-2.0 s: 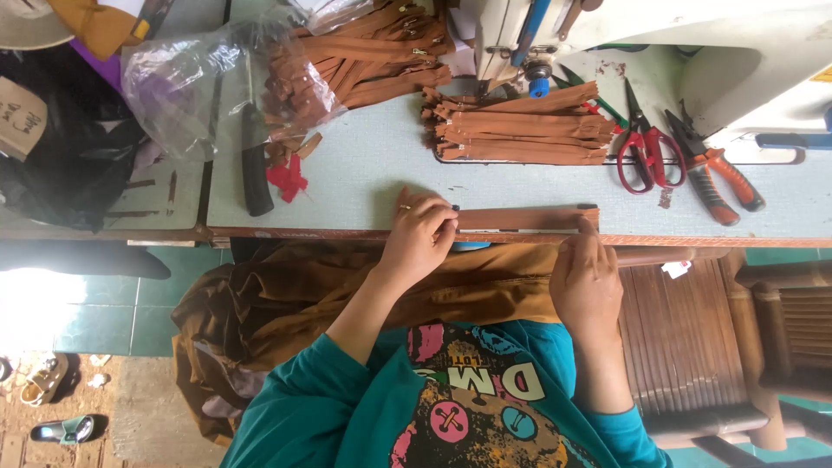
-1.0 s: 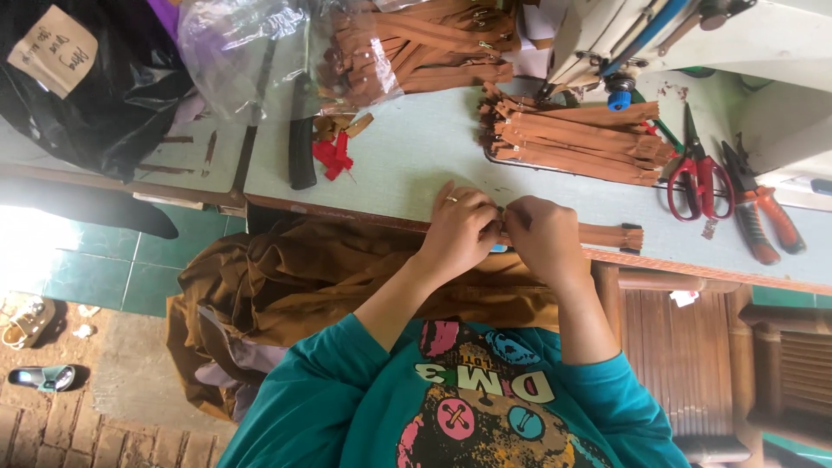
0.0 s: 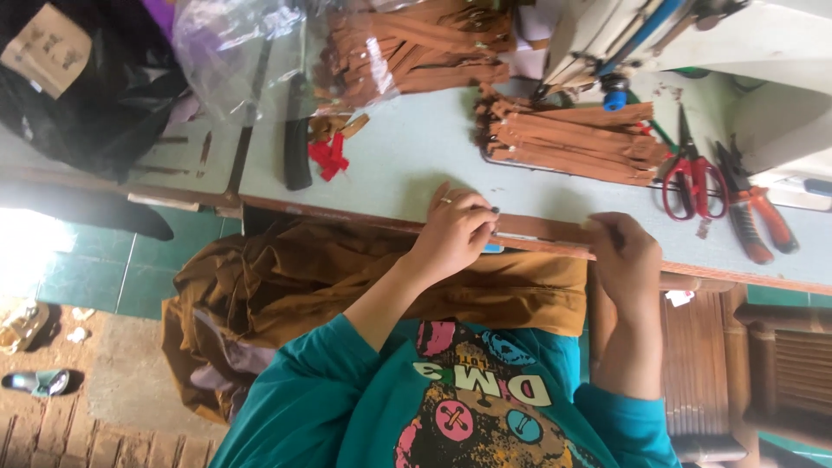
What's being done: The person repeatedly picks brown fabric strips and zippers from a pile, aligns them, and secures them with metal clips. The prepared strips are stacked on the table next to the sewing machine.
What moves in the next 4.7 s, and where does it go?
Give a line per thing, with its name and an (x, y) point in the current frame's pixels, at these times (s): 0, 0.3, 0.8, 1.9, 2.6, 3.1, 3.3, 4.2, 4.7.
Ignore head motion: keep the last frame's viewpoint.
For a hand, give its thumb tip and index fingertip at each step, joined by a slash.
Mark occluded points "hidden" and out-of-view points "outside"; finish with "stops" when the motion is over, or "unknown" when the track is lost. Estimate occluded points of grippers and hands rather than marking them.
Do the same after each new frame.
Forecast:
brown zipper: (549, 231) (552, 233) (559, 215) (578, 138) stops
brown zipper: hidden hidden hidden hidden hidden (429, 63) (422, 54) (557, 226) (567, 229)
small pale yellow tailor's chalk: (586, 226) (599, 235) (608, 232) (653, 144) (628, 190) (626, 192) (624, 191) (613, 236) (639, 235)
left hand: (488, 225)/(494, 220) (489, 225)/(488, 219) (513, 202)/(518, 206) (519, 141)/(525, 140) (466, 80)/(475, 70) (460, 77)/(459, 76) (463, 53)/(460, 53) (497, 218)/(487, 222) (497, 218)/(500, 193)
right hand: (599, 224)/(595, 218) (610, 231)/(607, 221) (615, 228)/(607, 226) (661, 143)/(659, 149) (640, 197)/(634, 198) (635, 198)/(631, 198) (633, 197)/(627, 200) (623, 233)/(620, 231) (651, 235)/(656, 231)

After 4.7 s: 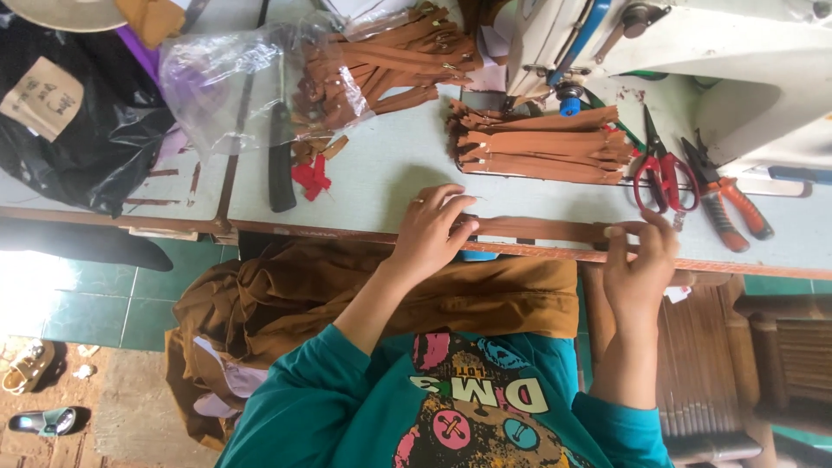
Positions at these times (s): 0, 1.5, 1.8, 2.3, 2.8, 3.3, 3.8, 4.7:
left hand: (472, 225)/(473, 200) (593, 245)/(601, 241) (595, 255)/(612, 237) (598, 258)/(610, 235) (591, 264)/(598, 233) (485, 235)/(483, 223) (475, 230)/(474, 231) (472, 232)/(472, 230)
right hand: (620, 231)/(624, 227) (618, 268)/(625, 244) (613, 266)/(614, 241) (604, 265)/(610, 241) (601, 273)/(608, 236) (595, 279)/(608, 236) (590, 278)/(609, 239) (607, 272)/(615, 241)

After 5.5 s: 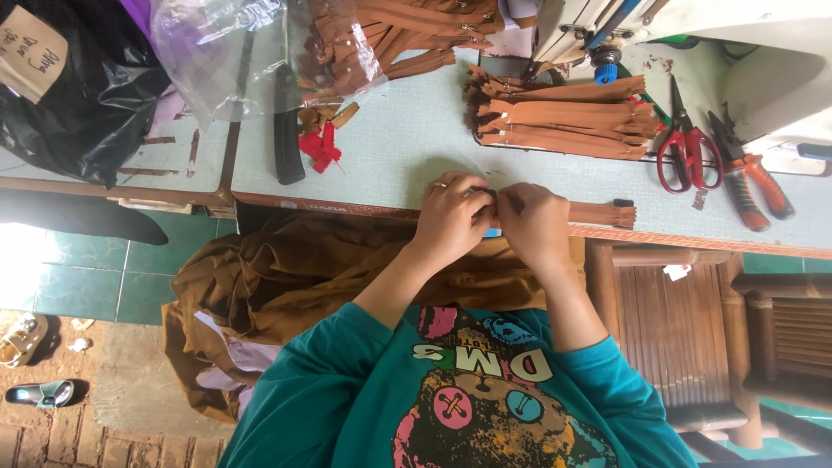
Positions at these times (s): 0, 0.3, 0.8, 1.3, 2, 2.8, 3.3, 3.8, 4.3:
brown zipper: (567, 212) (563, 209) (558, 209) (543, 215) (573, 115) (581, 124) (581, 124) hidden hidden
brown zipper: hidden hidden hidden hidden hidden (456, 7) (535, 188) (550, 203) (567, 211)
small pale yellow tailor's chalk: hidden hidden hidden (568, 204) (630, 134) (601, 168) (569, 177) (575, 199) (580, 218)
left hand: (487, 209)/(490, 206) (488, 208)/(491, 205) (489, 208)/(491, 205) (485, 209)/(489, 205) (513, 95)/(515, 79) outside (527, 170)/(517, 145) (511, 201)/(508, 192) (509, 209)/(509, 202)
right hand: (502, 196)/(501, 195) (510, 196)/(509, 192) (502, 209)/(501, 207) (571, 207)/(568, 197) (630, 138)/(644, 119) (608, 177)/(609, 171) (566, 180)/(566, 174) (605, 174)/(612, 172) (582, 221)/(585, 223)

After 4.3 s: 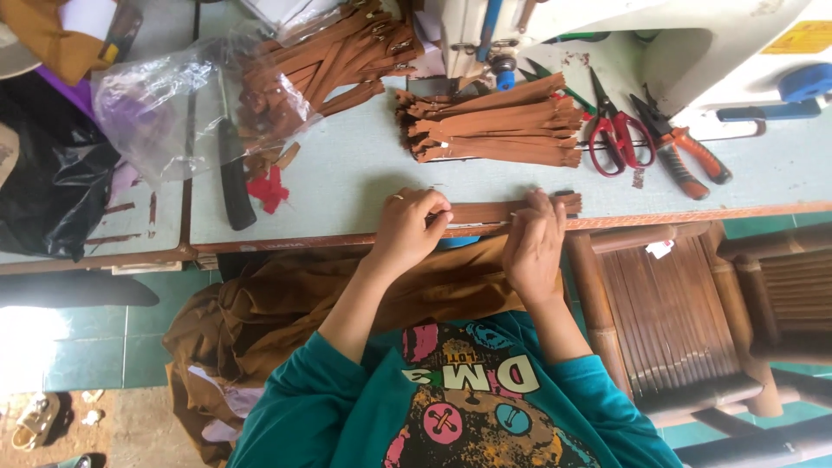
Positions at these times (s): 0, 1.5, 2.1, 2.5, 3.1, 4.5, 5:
brown zipper: (501, 211) (493, 213) stops
small pale yellow tailor's chalk: (514, 214) (550, 220) (559, 217) (465, 207) hidden (492, 193) (488, 239)
left hand: (448, 218)/(446, 211) (432, 223)/(433, 218) stops
right hand: (517, 217)/(519, 219) (552, 224)/(552, 226) (567, 218)/(563, 218) (472, 207)/(471, 199) (442, 204)/(439, 200) (504, 195)/(500, 191) (503, 243)/(498, 232)

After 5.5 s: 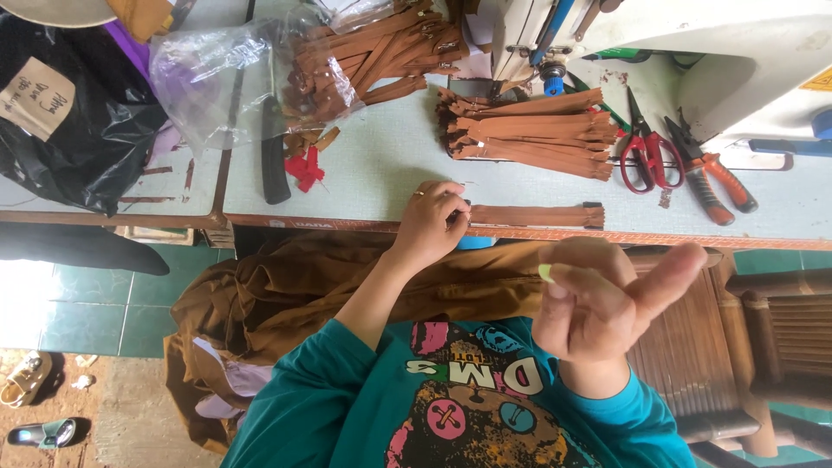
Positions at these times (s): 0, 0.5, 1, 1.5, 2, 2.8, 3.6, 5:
brown zipper: (525, 216) (523, 215) (524, 215) (524, 215) (525, 205) (537, 154) stops
brown zipper: hidden hidden hidden hidden hidden (385, 32) (370, 17) (529, 210)
small pale yellow tailor's chalk: (546, 273) (528, 231) (449, 311) (564, 229) (572, 211) (541, 170) (533, 180) (546, 226)
left hand: (463, 214)/(461, 214) (462, 215)/(461, 215) (464, 215)/(464, 214) (462, 216)/(463, 213) (473, 201)/(470, 202) (394, 37)/(407, 23) outside (517, 207)/(501, 217)
right hand: (565, 276)/(558, 271) (543, 233)/(535, 227) (476, 303)/(465, 301) (577, 225)/(572, 200) (576, 208)/(571, 205) (550, 176)/(550, 172) (543, 182)/(538, 179) (548, 228)/(551, 228)

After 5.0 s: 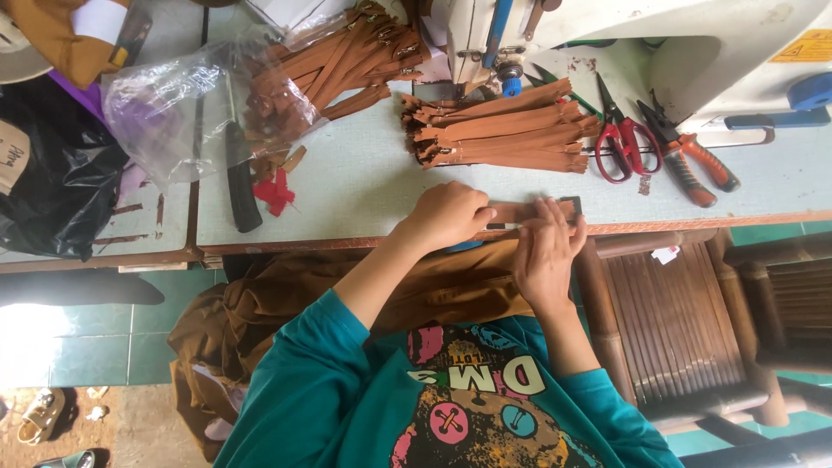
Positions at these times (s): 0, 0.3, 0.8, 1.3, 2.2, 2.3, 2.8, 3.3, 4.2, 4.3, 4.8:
small pale yellow tailor's chalk: (520, 226) (531, 227) (533, 228) (561, 235) (557, 239) (557, 239) (553, 232) (552, 230) (547, 233) hidden hidden
left hand: (488, 211)/(474, 221) (491, 212)/(477, 217) (485, 213)/(477, 217) (532, 225)/(545, 213) (547, 219)/(550, 213) (547, 218)/(550, 213) (549, 224)/(550, 212) (470, 240)/(463, 219) (443, 216)/(437, 212) stops
right hand: (522, 229)/(525, 229) (535, 229)/(535, 231) (537, 229)/(538, 231) (563, 238)/(564, 234) (559, 242)/(558, 239) (558, 241)/(559, 237) (557, 233)/(558, 229) (557, 235)/(557, 231) (558, 235)/(559, 222) (558, 236)/(563, 216) (557, 234)/(558, 224)

